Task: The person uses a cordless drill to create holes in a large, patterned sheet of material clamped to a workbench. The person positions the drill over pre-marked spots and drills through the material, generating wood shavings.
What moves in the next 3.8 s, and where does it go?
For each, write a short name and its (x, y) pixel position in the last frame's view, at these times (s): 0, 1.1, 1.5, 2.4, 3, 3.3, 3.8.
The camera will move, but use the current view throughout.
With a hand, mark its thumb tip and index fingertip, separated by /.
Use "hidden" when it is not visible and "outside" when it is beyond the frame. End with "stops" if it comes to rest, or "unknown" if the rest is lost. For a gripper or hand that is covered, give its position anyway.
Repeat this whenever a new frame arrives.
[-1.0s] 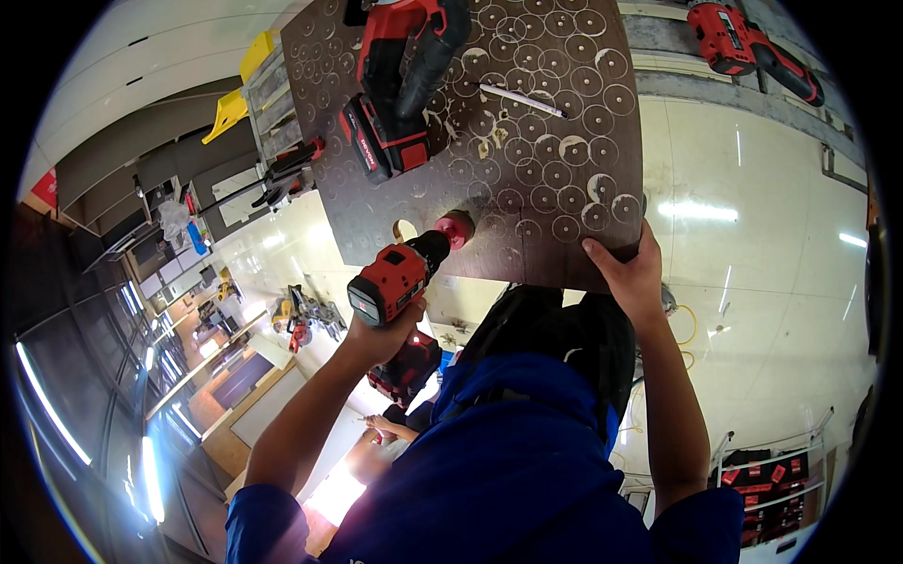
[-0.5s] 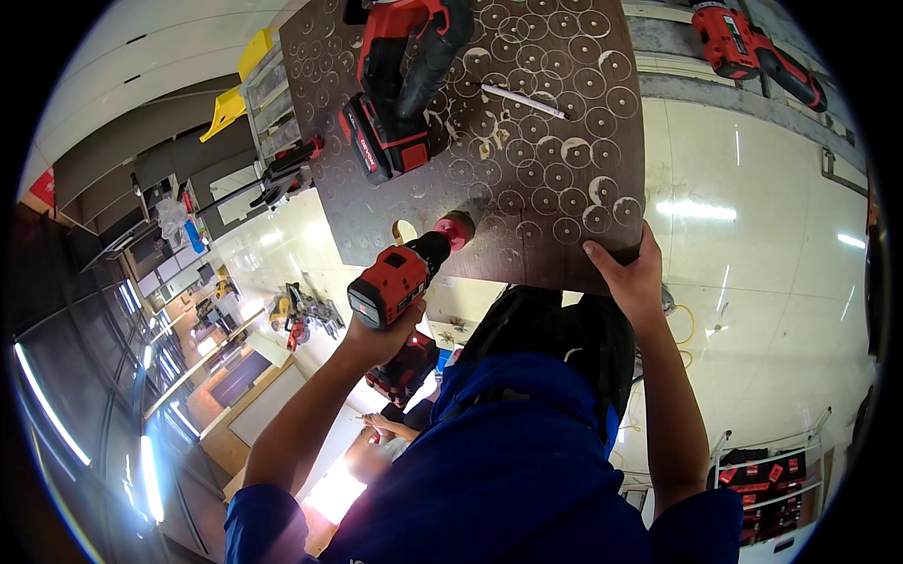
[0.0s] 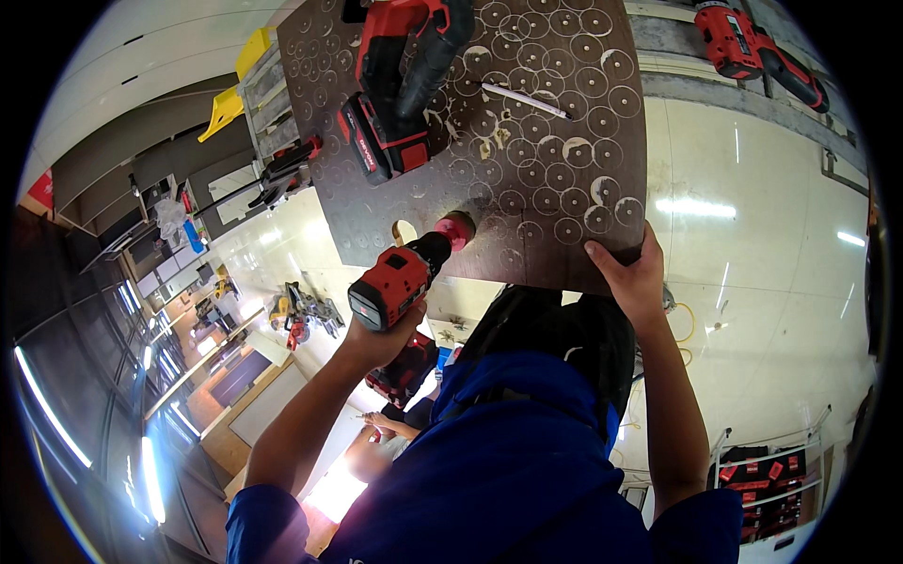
red and black cordless drill with hole saw: (397, 282) (396, 285) (395, 286) (397, 289) (400, 302) (405, 309) (412, 301)
left hand: (420, 312)/(419, 299) (419, 310)/(418, 299) (420, 314)/(418, 295) (422, 316)/(421, 298) (426, 321)/(425, 305) (438, 328)/(437, 320) (442, 325)/(437, 297)
right hand: (593, 244)/(612, 219) (592, 245)/(614, 222) (592, 245)/(614, 223) (593, 247)/(615, 220) (596, 253)/(616, 225) (606, 258)/(627, 229) (389, 328)/(431, 246)

